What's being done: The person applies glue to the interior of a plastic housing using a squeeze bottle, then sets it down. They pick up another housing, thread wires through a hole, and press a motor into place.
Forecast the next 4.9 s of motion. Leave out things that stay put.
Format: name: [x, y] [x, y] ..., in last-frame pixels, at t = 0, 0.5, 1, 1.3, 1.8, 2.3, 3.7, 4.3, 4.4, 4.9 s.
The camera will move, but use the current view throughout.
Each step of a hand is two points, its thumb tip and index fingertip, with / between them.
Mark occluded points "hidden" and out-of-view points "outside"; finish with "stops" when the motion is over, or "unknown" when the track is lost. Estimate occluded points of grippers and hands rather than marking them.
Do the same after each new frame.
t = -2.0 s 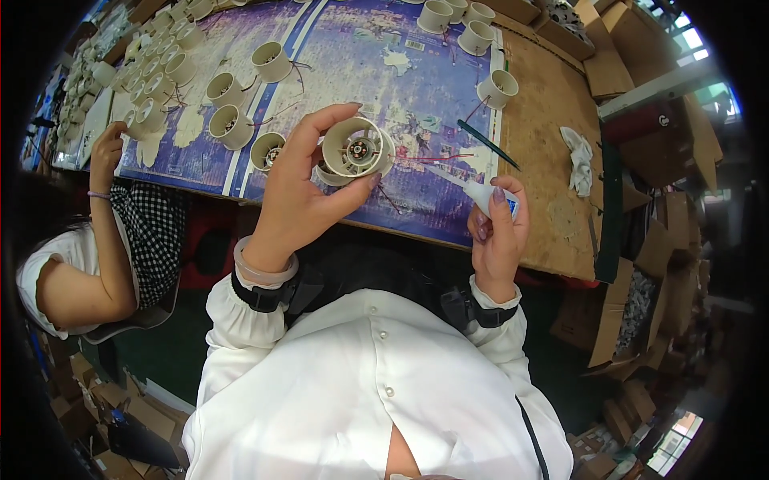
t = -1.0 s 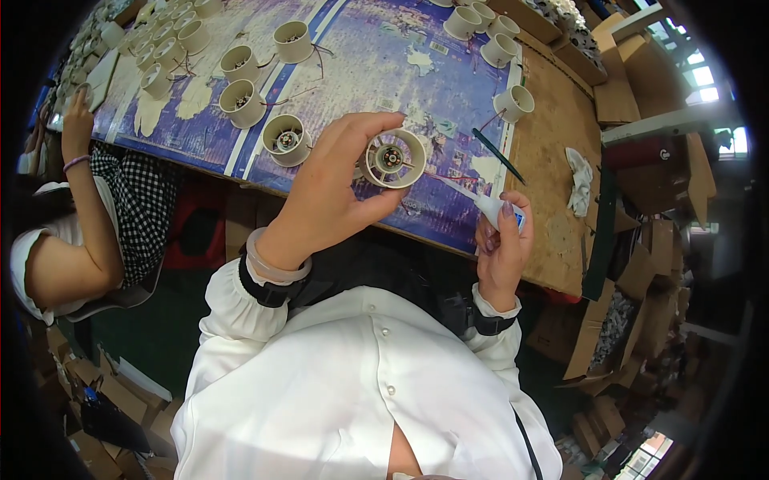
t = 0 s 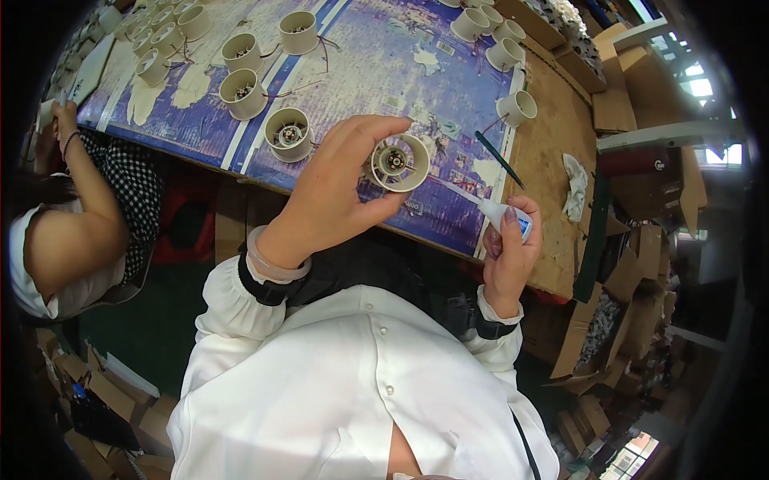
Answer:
white glue squeeze bottle: [503, 218] [504, 217] [537, 222] [534, 206] [534, 204] [544, 209] stops
cream plastic housing with wires: [397, 161] [396, 160] [339, 82] [336, 80] [289, 26] stops
cream plastic housing with wires: [373, 163] [373, 163] [373, 163] [373, 163] [373, 163] [349, 163] [309, 46] [266, 67] stops
cream plastic housing with wires: [288, 133] [288, 133] [288, 133] [288, 133] [288, 133] [289, 137] [235, 88] [214, 102] stops

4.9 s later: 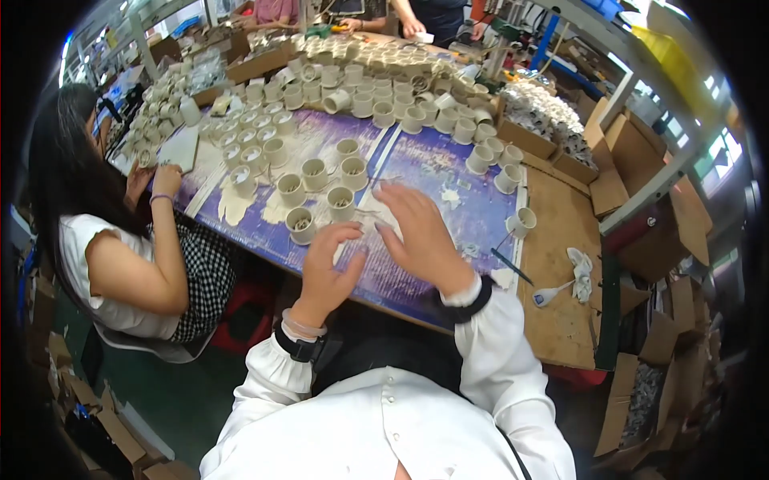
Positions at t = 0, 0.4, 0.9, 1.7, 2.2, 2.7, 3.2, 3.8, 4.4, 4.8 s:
left hand: [360, 249]/[358, 229] [470, 207]/[472, 189] [492, 280]/[497, 271] [499, 280]/[504, 264] [496, 279]/[503, 275] [499, 282]/[501, 273] [502, 282]/[508, 272] [495, 280]/[501, 276] [494, 276]/[499, 276] [496, 273]/[500, 275]
right hand: [395, 224]/[388, 192] [468, 221]/[475, 198] [475, 230]/[463, 217] [477, 229]/[459, 225] [468, 231]/[452, 232] [470, 234]/[454, 228] [473, 230]/[454, 230] [471, 231]/[452, 231] stops

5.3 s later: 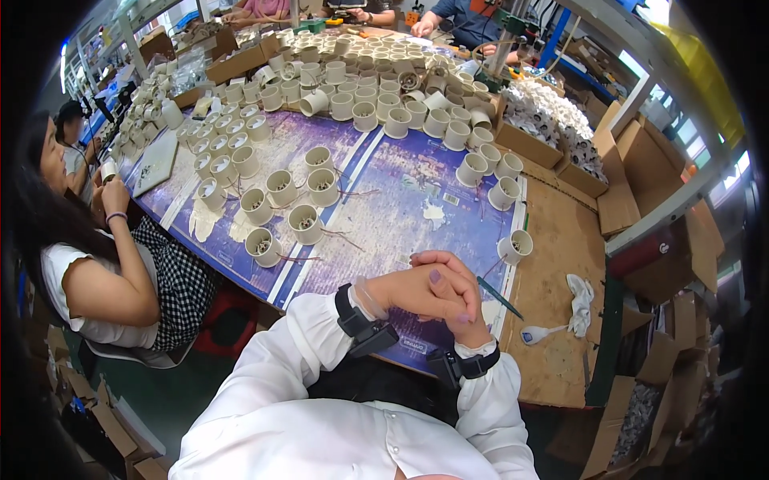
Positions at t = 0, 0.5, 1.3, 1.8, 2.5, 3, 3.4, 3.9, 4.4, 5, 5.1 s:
cream plastic housing with wires: hidden hidden hidden hidden [395, 154] [420, 194] stops
cream plastic housing with wires: hidden hidden hidden hidden hidden hidden [356, 128] [385, 190] stops
cream plastic housing with wires: hidden hidden hidden hidden [370, 114] [370, 114] [382, 132] [406, 161] stops
cream plastic housing with wires: hidden hidden hidden hidden hidden hidden hidden [338, 123] [349, 129] [352, 177] [352, 177]
left hand: [466, 319]/[472, 319] [468, 318]/[474, 320] [321, 99]/[317, 79] [334, 100]/[324, 100] [421, 149]/[411, 152] [347, 94]/[336, 96] [366, 105]/[355, 110] [382, 90]/[380, 92] [351, 136]/[350, 115] [377, 133]/[372, 112] [381, 138]/[378, 115]
right hand: [433, 273]/[422, 263] [433, 277]/[423, 261] [463, 261]/[441, 247] [465, 276]/[448, 270] [441, 279]/[423, 275] [455, 280]/[436, 275] [446, 282]/[430, 274] [434, 284]/[420, 277] [424, 293]/[415, 284] stops

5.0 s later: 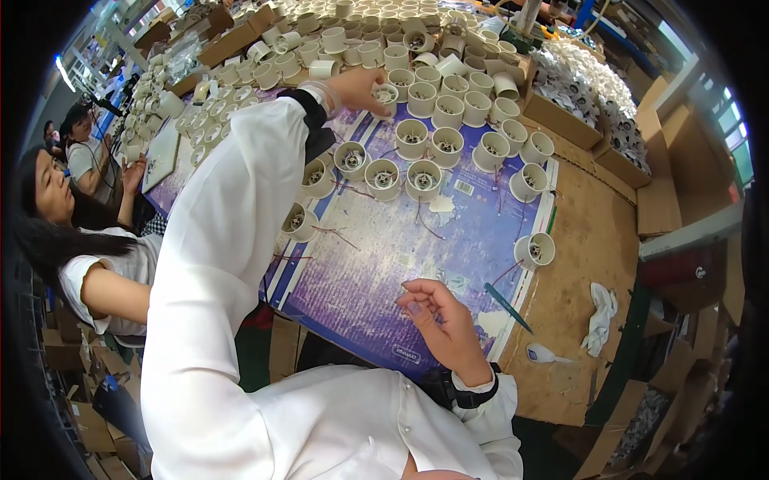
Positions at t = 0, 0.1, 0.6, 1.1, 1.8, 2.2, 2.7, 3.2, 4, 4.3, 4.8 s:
cream plastic housing with wires: [423, 180] [423, 180] [423, 180] [423, 180] [423, 180] [423, 180] [462, 196] [508, 222] stops
cream plastic housing with wires: [382, 179] [382, 179] [382, 179] [382, 179] [382, 179] [382, 179] [425, 202] [471, 229] stops
cream plastic housing with wires: [411, 138] [411, 138] [411, 138] [411, 138] [411, 138] [411, 138] [442, 164] [478, 193] stops
cream plastic housing with wires: [446, 146] [446, 146] [446, 146] [446, 146] [446, 146] [446, 146] [475, 154] [483, 161] stops
cream plastic housing with wires: [351, 160] [351, 160] [351, 160] [351, 160] [351, 160] [353, 165] [395, 187] [414, 270] stops
cream plastic housing with wires: [383, 98] [388, 99] [399, 118] [398, 110] [370, 122] [368, 135] [409, 154] [440, 178] stops
cream plastic housing with wires: hidden hidden hidden hidden [425, 100] [425, 100] [425, 100] [424, 101] [394, 116] [443, 164] [448, 173]
left hand: [385, 104]/[380, 80] [390, 110]/[388, 82] [378, 126]/[400, 89] [405, 125]/[390, 101] [385, 116]/[377, 112] [332, 173]/[386, 115] [378, 193]/[440, 140] [424, 126]/[431, 90] [401, 101]/[389, 111] [453, 155]/[441, 157] [422, 188]/[421, 171]
right hand: [413, 306]/[408, 289] [415, 305]/[410, 288] [416, 304]/[413, 287] [413, 306]/[408, 287] [408, 309]/[405, 288] [407, 309]/[407, 288] [399, 315]/[401, 292] [401, 317]/[402, 293] [401, 307]/[404, 285] [395, 305]/[398, 284] [542, 244]/[571, 236]

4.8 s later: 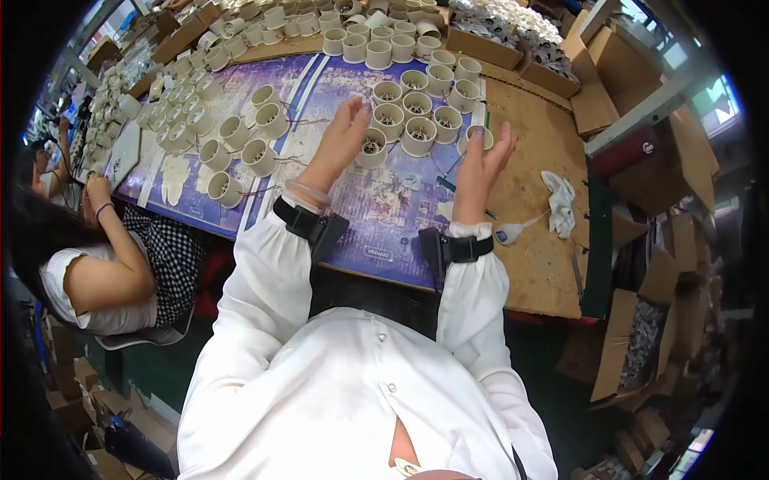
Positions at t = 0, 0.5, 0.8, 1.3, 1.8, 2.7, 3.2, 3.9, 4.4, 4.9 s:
cream plastic housing with wires: [272, 120] [272, 120] [272, 120] [272, 120] [272, 120] [272, 120] [272, 120] [272, 120] [265, 122] [232, 128]
cream plastic housing with wires: [258, 157] [258, 157] [258, 157] [258, 157] [258, 157] [258, 157] [258, 157] [258, 157] [262, 155] [241, 153]
cream plastic housing with wires: [266, 98] [266, 98] [266, 98] [266, 98] [266, 98] [266, 98] [266, 98] [266, 98] [265, 99] [233, 100]
cream plastic housing with wires: [236, 132] [236, 132] [236, 132] [236, 132] [236, 132] [236, 132] [236, 132] [236, 132] [236, 132] [205, 140]
cream plastic housing with wires: [476, 140] [443, 152] [435, 148] [435, 148] [435, 148] hidden hidden hidden hidden hidden
cream plastic housing with wires: [334, 42] [334, 42] [334, 42] [334, 42] [334, 42] [336, 45] [365, 68] hidden hidden hidden
left hand: [363, 107]/[360, 100] [362, 118]/[361, 120] [354, 101]/[348, 90] [359, 111]/[347, 95] [363, 112]/[353, 98] [347, 110]/[337, 97] [339, 108]/[327, 98] [356, 111]/[361, 105] [294, 98]/[291, 95] [254, 88]/[250, 89]
right hand: [478, 135]/[504, 127] [460, 139]/[457, 132] [422, 102]/[435, 77] [398, 36]/[406, 31] [405, 44]/[405, 45] [334, 52]/[338, 27] [358, 82]/[371, 61] [416, 161]/[409, 132] [414, 242]/[408, 222] [426, 255]/[418, 236]

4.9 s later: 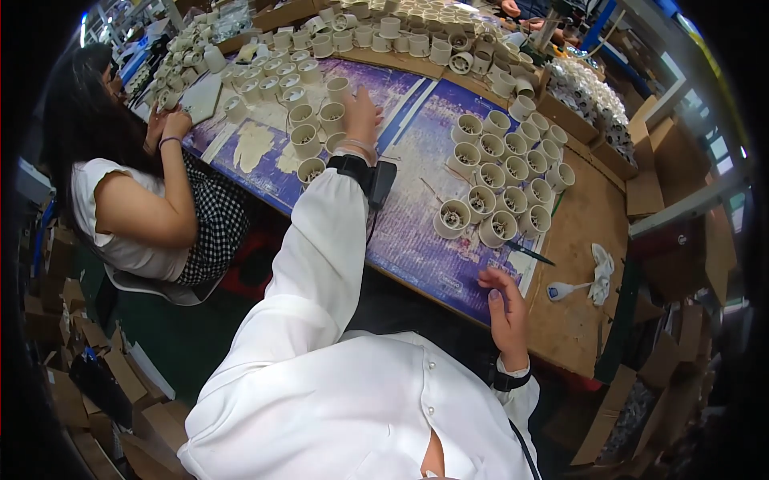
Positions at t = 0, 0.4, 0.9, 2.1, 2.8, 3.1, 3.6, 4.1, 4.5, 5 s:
cream plastic housing with wires: [312, 173] [315, 172] [303, 159] [311, 164] stops
cream plastic housing with wires: [452, 218] [452, 218] [452, 218] [407, 179] [426, 177] [430, 177] [438, 180] [433, 189] [443, 201] [448, 204]
left hand: [362, 86]/[354, 86] [399, 169]/[393, 152] [341, 160]/[340, 145] [395, 169]/[415, 149] [406, 156]/[442, 164] [412, 156]/[447, 163] [419, 164]/[448, 165] [418, 165]/[454, 175] [433, 175]/[462, 183] [448, 200]/[449, 177]
right hand: [493, 290]/[489, 271] [488, 293]/[486, 272] [474, 303]/[475, 280] [455, 207]/[450, 195] [447, 199]/[456, 190] [448, 201]/[455, 193] [448, 201]/[456, 195] [460, 188]/[457, 171] [485, 183]/[479, 178] [483, 181]/[478, 176]

